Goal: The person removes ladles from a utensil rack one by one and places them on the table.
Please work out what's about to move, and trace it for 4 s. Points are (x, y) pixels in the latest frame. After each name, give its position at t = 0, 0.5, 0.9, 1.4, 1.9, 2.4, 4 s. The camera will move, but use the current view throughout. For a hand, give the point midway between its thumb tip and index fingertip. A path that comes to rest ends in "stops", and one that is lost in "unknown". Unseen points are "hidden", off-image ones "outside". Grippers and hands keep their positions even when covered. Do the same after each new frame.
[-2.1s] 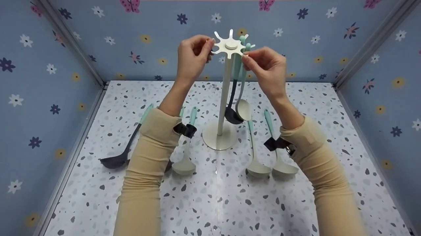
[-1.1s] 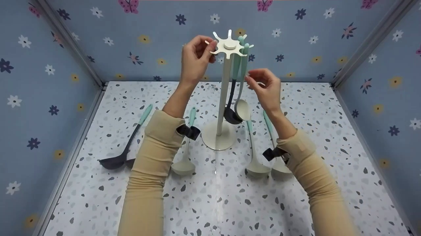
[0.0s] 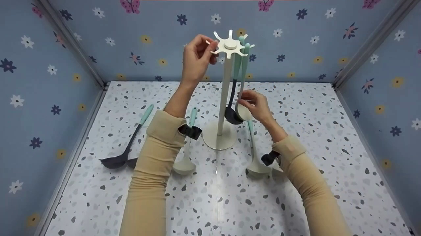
cream ladle with mint handle: (242, 86) (243, 86) (245, 86) (249, 87) (254, 87) (269, 89) (296, 126)
right hand: (234, 94) (235, 95) (237, 95) (242, 96) (247, 96) (261, 99) (294, 134)

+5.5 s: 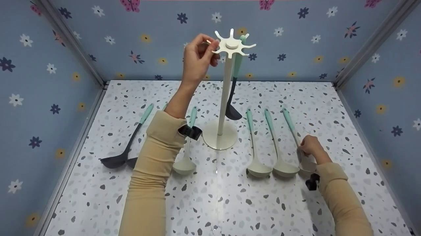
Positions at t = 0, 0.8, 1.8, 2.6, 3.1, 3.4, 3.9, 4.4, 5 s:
right hand: (296, 145) (294, 145) (268, 121) (248, 97) (237, 90) (231, 88) (225, 90) (226, 91) (229, 88)

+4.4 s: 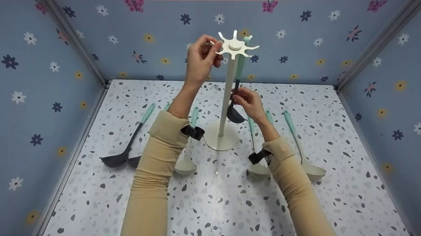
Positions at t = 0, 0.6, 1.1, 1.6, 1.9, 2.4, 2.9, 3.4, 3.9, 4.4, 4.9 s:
black ladle with mint handle: (237, 83) (241, 80) (248, 79) (266, 79) (277, 82) (294, 91) (307, 105) (315, 115) (318, 125) (318, 134) (318, 138)
right hand: (228, 92) (231, 89) (239, 88) (257, 87) (269, 89) (287, 95) (301, 106) (309, 117) (313, 126) (313, 134) (314, 140)

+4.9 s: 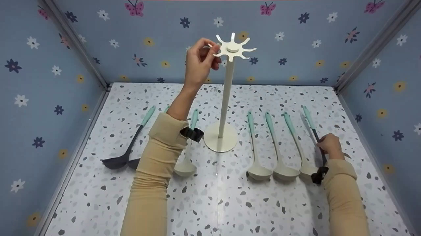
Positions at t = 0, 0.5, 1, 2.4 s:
right hand: (313, 141) (312, 143) (313, 145) (303, 133)

